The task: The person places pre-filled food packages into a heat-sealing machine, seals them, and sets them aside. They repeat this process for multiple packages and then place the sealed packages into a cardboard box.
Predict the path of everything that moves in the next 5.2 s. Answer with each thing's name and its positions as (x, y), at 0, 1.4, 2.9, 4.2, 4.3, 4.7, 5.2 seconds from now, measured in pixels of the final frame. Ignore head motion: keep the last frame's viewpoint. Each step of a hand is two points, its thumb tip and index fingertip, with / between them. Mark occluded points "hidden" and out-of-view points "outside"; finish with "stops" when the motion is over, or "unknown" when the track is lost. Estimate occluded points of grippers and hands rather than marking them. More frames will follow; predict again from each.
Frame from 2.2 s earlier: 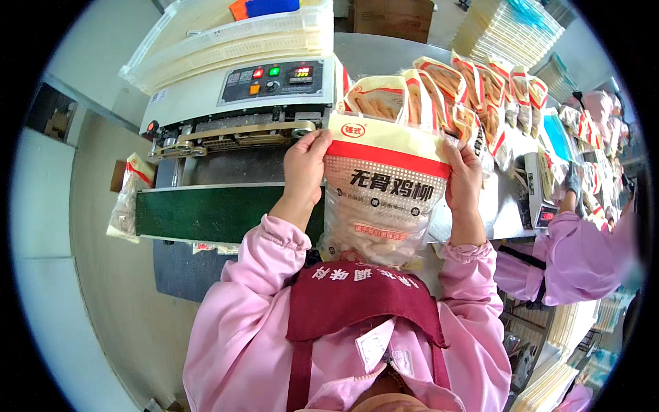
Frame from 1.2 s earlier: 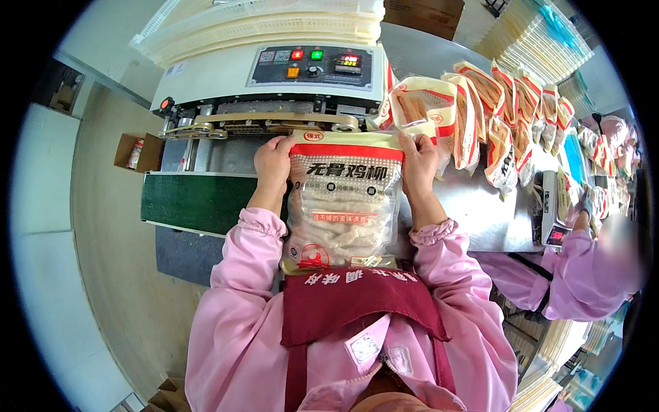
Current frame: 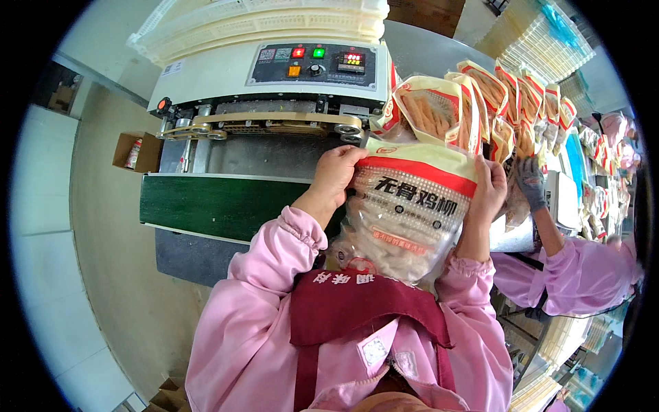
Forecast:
red-striped bag of chicken strips: (406, 213) (263, 199) (263, 199) hidden hidden hidden hidden
red-striped bag of chicken strips: hidden (543, 181) (417, 204) (378, 183) stops
red-striped bag of chicken strips: hidden hidden (522, 147) (522, 147) (522, 147) (523, 153) (549, 181)
left hand: (362, 150)/(365, 154) (167, 188)/(169, 183) (357, 129)/(364, 133) (238, 146)/(242, 141) (192, 170)/(192, 164) (177, 190)/(176, 182) (293, 144)/(298, 138)
right hand: (482, 157)/(480, 169) (509, 166)/(517, 165) (480, 165)/(478, 163) (423, 153)/(413, 155) (458, 163)/(455, 160) (514, 171)/(516, 167) (580, 199)/(582, 189)

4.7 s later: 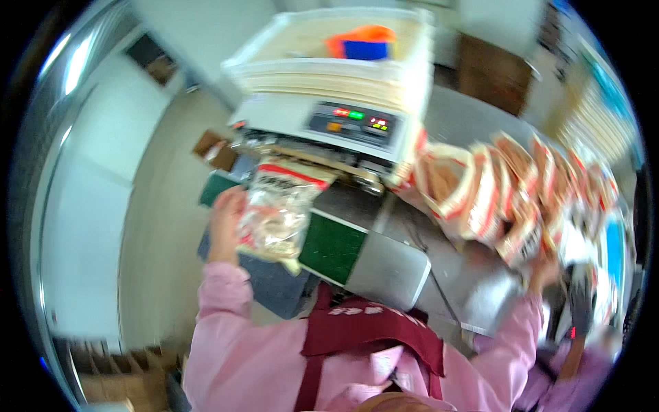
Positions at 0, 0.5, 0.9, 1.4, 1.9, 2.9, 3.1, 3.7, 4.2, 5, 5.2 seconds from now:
red-striped bag of chicken strips: (556, 229) (564, 256) (420, 254) (408, 257) (364, 244) (335, 210) (335, 210) (335, 210) (335, 210) hidden hidden
red-striped bag of chicken strips: hidden hidden hidden hidden hidden (562, 218) (562, 218) (565, 235) (576, 285) (398, 248) (394, 248)
left hand: (240, 190)/(242, 185) (329, 182)/(336, 178) (410, 207)/(421, 195) (396, 195)/(401, 198) (356, 185)/(360, 189) (247, 187)/(251, 184) (259, 194)/(261, 191) (265, 204)/(268, 199) (361, 184)/(365, 178) (393, 186)/(395, 191) (387, 186)/(388, 190)
right hand: (545, 248)/(549, 244) (596, 279)/(601, 268) (506, 258)/(504, 249) (488, 229)/(482, 234) (440, 207)/(437, 206) (500, 237)/(523, 227) (511, 249)/(528, 247) (541, 232)/(548, 230) (592, 285)/(586, 282) (482, 220)/(477, 216) (478, 213)/(472, 212)

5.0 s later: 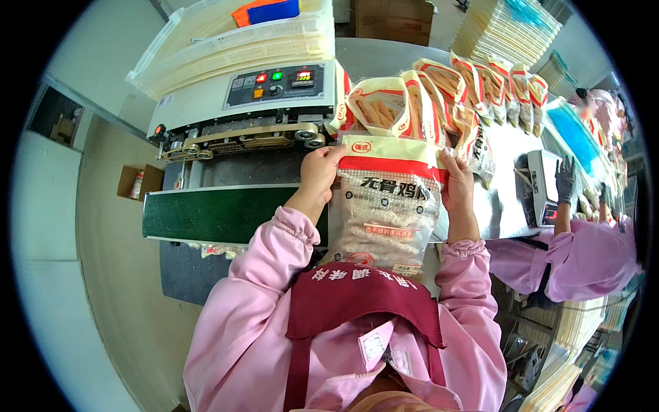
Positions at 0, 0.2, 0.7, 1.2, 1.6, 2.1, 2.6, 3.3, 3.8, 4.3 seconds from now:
red-striped bag of chicken strips: (386, 204) (380, 207) (353, 205) (341, 185) (341, 185) (341, 185) (341, 185) (341, 185) hidden hidden
red-striped bag of chicken strips: (477, 147) (477, 147) (477, 147) (477, 147) (491, 142) (528, 171) (403, 199) (421, 200) (449, 206) (440, 205)
left hand: (343, 146)/(346, 151) (335, 149)/(337, 154) (298, 149)/(300, 151) (223, 171)/(225, 167) (185, 188)/(187, 185) (339, 138)/(333, 125) (352, 146)/(357, 141) (359, 128)/(362, 134) (386, 175)/(362, 144) (364, 142)/(361, 115)
right hand: (447, 153)/(439, 151) (439, 147)/(432, 148) (402, 142)/(397, 145) (419, 158)/(420, 155) (472, 157)/(481, 150) (566, 161)/(559, 161) (470, 161)/(461, 158) (474, 176)/(462, 181) (483, 181)/(469, 184) (481, 179)/(468, 185)

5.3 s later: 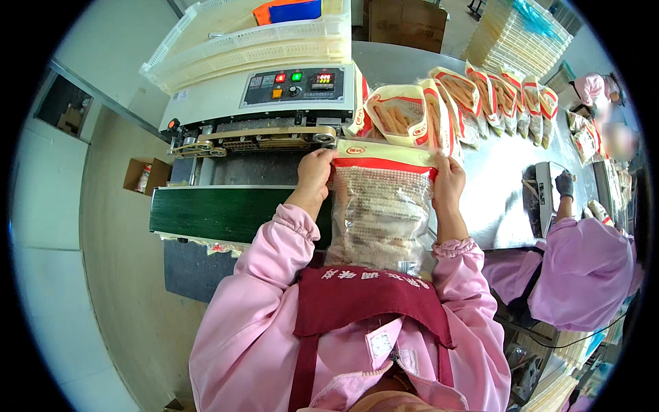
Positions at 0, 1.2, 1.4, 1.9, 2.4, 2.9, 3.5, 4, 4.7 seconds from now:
red-striped bag of chicken strips: (382, 208) (275, 195) (275, 195) (275, 195) (275, 195) (275, 195) (275, 195) hidden hidden
red-striped bag of chicken strips: (441, 118) (457, 120) (479, 142) (409, 202) (393, 193) (389, 201) (359, 195) (369, 155) (369, 155)
red-striped bag of chicken strips: hidden hidden hidden (550, 173) (550, 173) (550, 173) (550, 173) (550, 173) (517, 127)
left hand: (334, 151)/(337, 153) (227, 165)/(229, 161) (281, 156)/(283, 151) (370, 148)/(374, 144) (355, 143)/(357, 147) (342, 152)/(350, 157) (303, 150)/(307, 151) (230, 160)/(231, 157) (255, 195)/(251, 190)
right hand: (440, 153)/(431, 158) (472, 140)/(472, 139) (510, 142)/(506, 141) (480, 173)/(470, 168) (453, 156)/(450, 155) (443, 154)/(437, 154) (407, 145)/(401, 145) (419, 168)/(417, 162) (484, 114)/(502, 115)

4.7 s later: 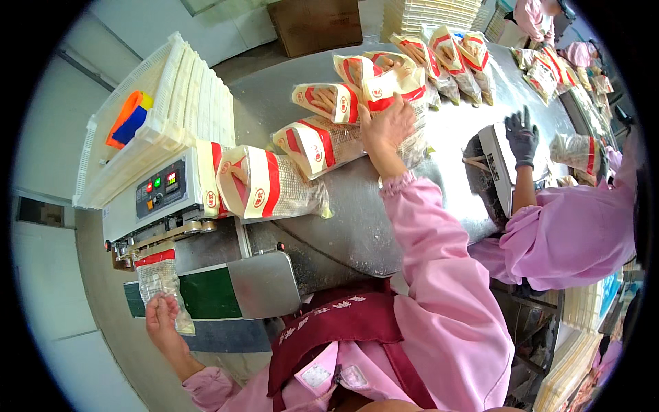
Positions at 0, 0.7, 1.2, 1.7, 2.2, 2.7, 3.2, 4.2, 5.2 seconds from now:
red-striped bag of chicken strips: (402, 115) (371, 162) (391, 165) (290, 270) (259, 291) (267, 279) (251, 279) (166, 299) (166, 299)
red-striped bag of chicken strips: (479, 64) (479, 64) (479, 64) (479, 64) (479, 64) (479, 64) (479, 64) (476, 57) (413, 94)
left hand: (159, 300)/(159, 294) (215, 273)/(220, 266) (218, 287)/(223, 281) (217, 262)/(214, 236) (220, 240)/(228, 234) (223, 224)/(229, 221) (197, 234)/(202, 231) (160, 332)/(160, 329) (175, 229)/(169, 210)
right hand: (369, 109)/(394, 99) (427, 129)/(431, 128) (359, 160)/(364, 154) (418, 236)/(419, 210) (320, 223)/(316, 223) (311, 194)/(312, 204) (271, 204)/(273, 207) (473, 64)/(487, 61) (515, 38)/(501, 29)

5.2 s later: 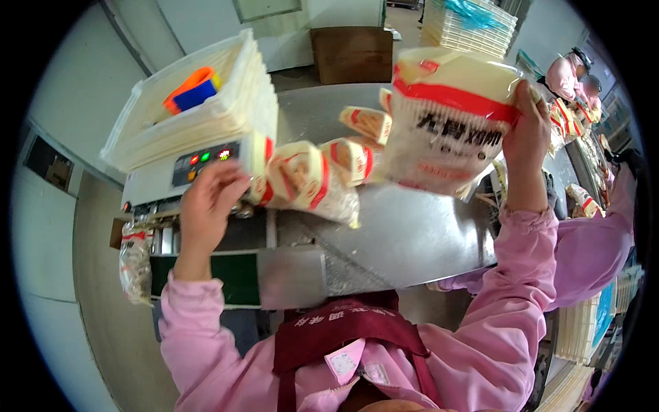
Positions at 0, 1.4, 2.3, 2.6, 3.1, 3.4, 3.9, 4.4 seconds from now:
red-striped bag of chicken strips: (448, 124) (194, 348) (237, 267) (219, 270) (197, 258) stops
red-striped bag of chicken strips: (534, 185) (534, 185) (534, 185) (534, 185) (534, 185) (534, 185) (440, 136) (401, 188)
left hand: (235, 190)/(234, 172) (208, 279)/(211, 265) (235, 217)/(241, 216) (219, 219)/(224, 219) (168, 242)/(172, 239) (144, 263)/(148, 260) (153, 289)/(155, 285) (240, 224)/(244, 212)
right hand: (521, 87)/(513, 81) (340, 274)/(333, 272) (316, 193)/(314, 196) (296, 195)/(293, 202) (307, 217)/(304, 221) (401, 185)/(403, 182) (417, 125)/(421, 124) (463, 177)/(459, 179)

